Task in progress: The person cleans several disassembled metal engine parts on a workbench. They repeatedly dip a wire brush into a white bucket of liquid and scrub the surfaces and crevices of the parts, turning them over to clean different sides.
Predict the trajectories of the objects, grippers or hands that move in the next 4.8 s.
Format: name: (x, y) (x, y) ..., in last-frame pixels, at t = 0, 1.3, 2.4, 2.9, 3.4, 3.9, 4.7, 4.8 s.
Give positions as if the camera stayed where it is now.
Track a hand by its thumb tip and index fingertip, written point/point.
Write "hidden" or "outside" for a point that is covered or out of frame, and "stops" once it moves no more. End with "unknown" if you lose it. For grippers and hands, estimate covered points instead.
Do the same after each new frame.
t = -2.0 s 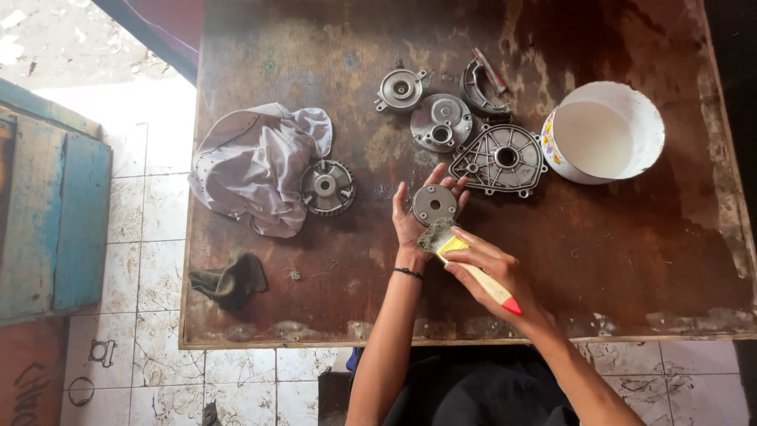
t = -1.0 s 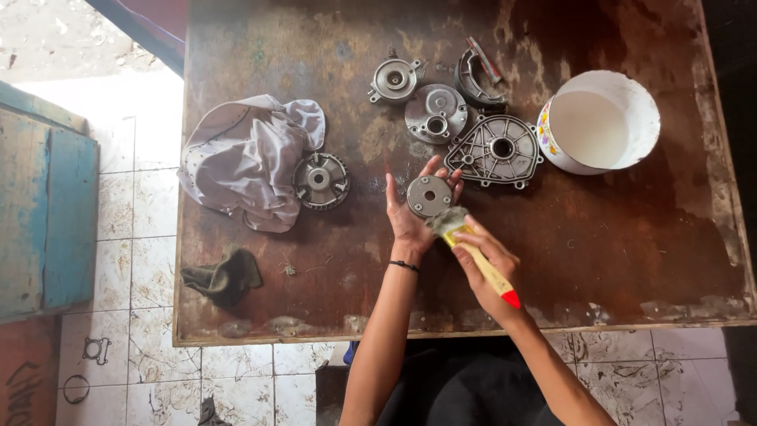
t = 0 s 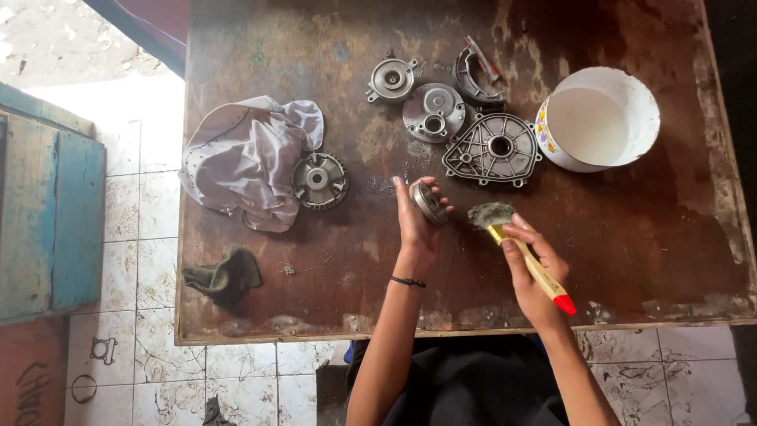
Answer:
round metal disc with center hole: (429, 204) (437, 219) (424, 210) stops
wooden brush with red tip: (524, 257) (501, 284) (463, 253) (457, 244) (453, 257) (449, 235) (450, 232) (459, 219)
left hand: (394, 179)/(432, 183) (407, 186)/(440, 203) (377, 178)/(435, 157) (372, 180)/(427, 155) (372, 180)/(427, 154) (376, 177)/(429, 154) stops
right hand: (508, 239)/(510, 227) (472, 274)/(471, 261) (446, 239)/(451, 224) (431, 246)/(431, 228) (438, 239)/(439, 223) (426, 233)/(428, 215) (427, 234)/(429, 219) (436, 221)/(439, 205)

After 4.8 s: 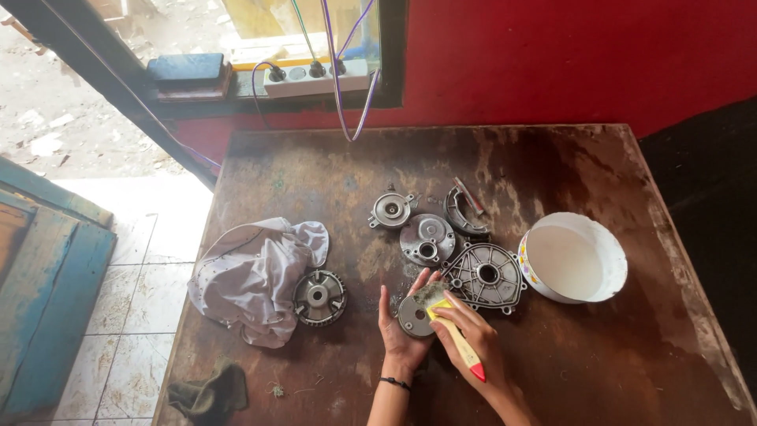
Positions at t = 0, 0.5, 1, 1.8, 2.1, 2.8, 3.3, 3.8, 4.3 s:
wooden brush with red tip: (453, 331) (442, 348) (441, 349) (456, 329) (453, 323) (462, 347) (470, 350) (470, 358) (459, 371)
right hand: (432, 332)/(435, 316) (420, 349)/(420, 333) (427, 335)/(430, 321) (428, 341)/(428, 327) (428, 336)/(427, 322) (445, 341)/(443, 329) (446, 353)/(445, 341) stops

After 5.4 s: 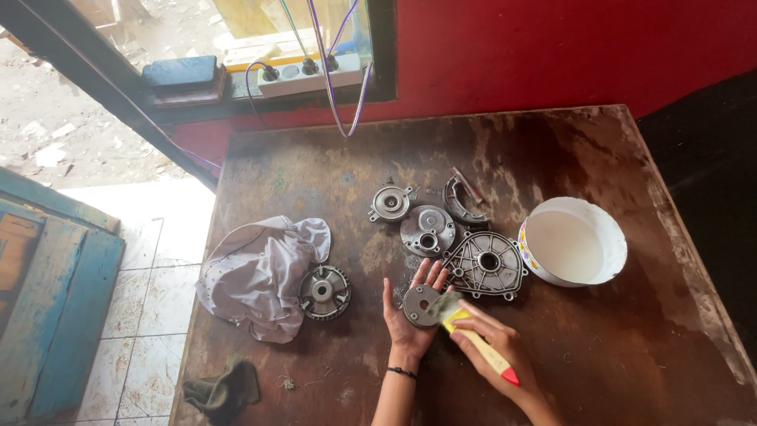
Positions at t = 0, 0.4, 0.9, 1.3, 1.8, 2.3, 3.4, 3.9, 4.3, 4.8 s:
round metal disc with center hole: (423, 305) (422, 306) (416, 281) (401, 236) (393, 223) (396, 228) (412, 254) (397, 284) (408, 274) (431, 288)
wooden brush with red tip: (475, 338) (457, 358) (478, 305) (458, 297) (466, 260) (460, 261) (487, 270) (588, 247) (584, 242) (482, 327)
left hand: (383, 278)/(428, 258) (382, 279)/(425, 257) (372, 256)/(423, 233) (352, 199)/(413, 180) (335, 206)/(393, 183) (340, 206)/(405, 193) (355, 208)/(429, 222) (366, 258)/(403, 254) (428, 281)/(409, 249) (449, 302)/(425, 240)
right hand: (456, 337)/(455, 323) (443, 345)/(442, 331) (446, 321)/(444, 305) (438, 284)/(438, 270) (434, 273)/(435, 259) (428, 279)/(427, 258) (465, 264)/(464, 252) (576, 238)/(579, 227) (564, 240)/(573, 226) (452, 305)/(442, 277)

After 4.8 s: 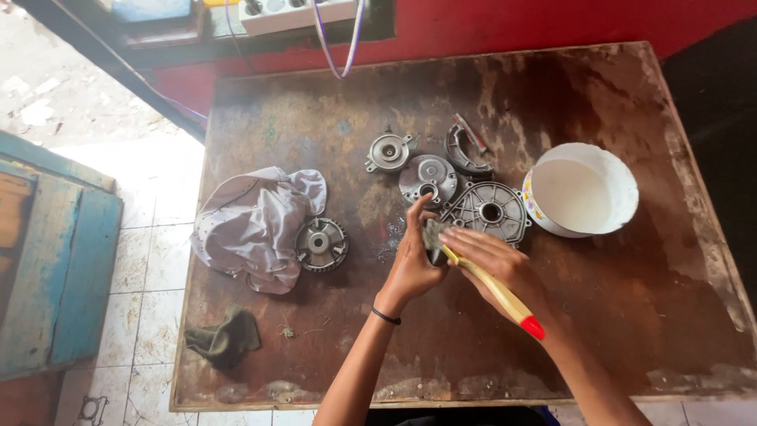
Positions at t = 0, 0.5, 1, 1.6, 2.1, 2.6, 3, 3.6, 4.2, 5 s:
round metal disc with center hole: (433, 243) (439, 248) (449, 256) (442, 248) (434, 250) (423, 241) (435, 246) (379, 220) (379, 214) (393, 225)
wooden brush with red tip: (485, 279) (509, 266) (517, 278) (511, 270) (548, 269) (487, 291) (504, 306) (547, 328) (560, 332) (546, 330)
left hand: (452, 257)/(428, 193) (456, 260)/(422, 198) (467, 267)/(440, 199) (460, 266)/(438, 196) (419, 233)/(445, 208) (413, 221)/(424, 202) (412, 223)/(432, 211) (398, 216)/(378, 201) (394, 215)/(383, 190) (384, 224)/(387, 217)
right hand: (455, 258)/(445, 230) (469, 262)/(454, 233) (474, 268)/(463, 240) (469, 271)/(458, 240) (504, 253)/(501, 228) (446, 284)/(444, 257) (456, 297)/(454, 272) (505, 310)/(504, 284) (518, 311)/(522, 285) (501, 309)/(501, 285)

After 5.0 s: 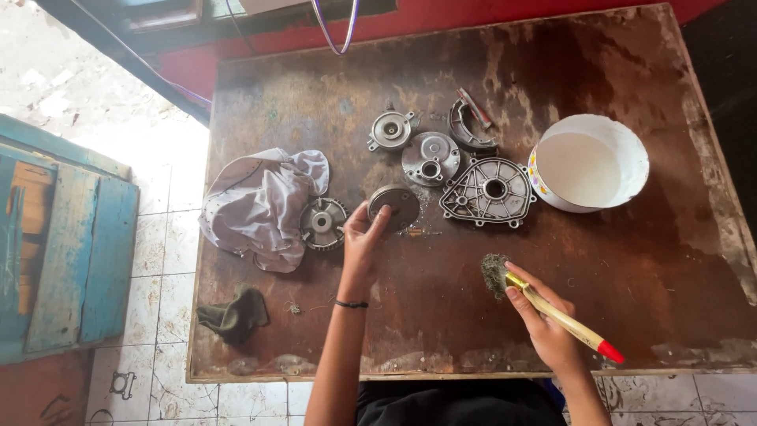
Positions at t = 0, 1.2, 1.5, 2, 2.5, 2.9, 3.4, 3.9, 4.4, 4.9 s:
round metal disc with center hole: (394, 208) (432, 262) (453, 250) (451, 255) (452, 256) (437, 257) (418, 255) (432, 260) (423, 253) (422, 252)
wooden brush with red tip: (551, 311) (473, 313) (473, 292) (490, 276) (465, 288) (475, 277) (606, 168) (504, 262) (477, 291) (486, 291)
left hand: (384, 208)/(387, 200) (408, 218)/(453, 199) (433, 215)/(465, 203) (413, 214)/(475, 200) (419, 219)/(481, 208) (396, 221)/(456, 202) (376, 224)/(430, 201) (393, 236)/(436, 214) (379, 236)/(424, 209) (377, 234)/(427, 209)
right hand: (505, 291)/(506, 266) (444, 293)/(442, 263) (455, 266)/(463, 240) (464, 260)/(467, 231) (451, 264)/(451, 237) (438, 265)/(436, 241) (590, 165)/(597, 155) (471, 242)/(471, 219) (448, 282)/(444, 258) (452, 287)/(446, 262)

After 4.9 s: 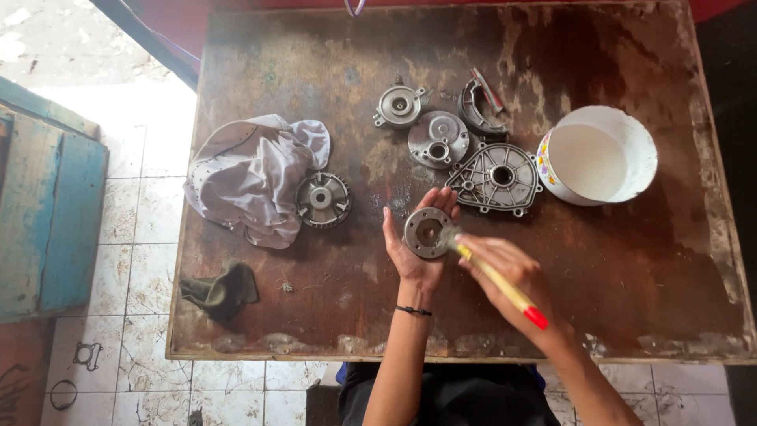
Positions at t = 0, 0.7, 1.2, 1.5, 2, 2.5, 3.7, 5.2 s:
round metal disc with center hole: (428, 233) (431, 238) (433, 235) (432, 237) (432, 239) (443, 242) (446, 251) (438, 248)
wooden brush with red tip: (494, 278) (505, 262) (501, 271) (504, 269) (489, 282) (483, 280) (466, 251) (448, 276)
left hand: (383, 212)/(436, 189) (387, 211)/(442, 194) (389, 210)/(442, 191) (389, 213)/(442, 195) (390, 214)/(440, 196) (399, 213)/(456, 201) (402, 220)/(459, 208) (397, 214)/(459, 207)
right hand: (459, 271)/(455, 246) (466, 265)/(461, 240) (465, 270)/(459, 245) (465, 272)/(459, 246) (464, 270)/(463, 246) (448, 269)/(446, 244) (444, 254)/(447, 233) (437, 255)/(436, 232)

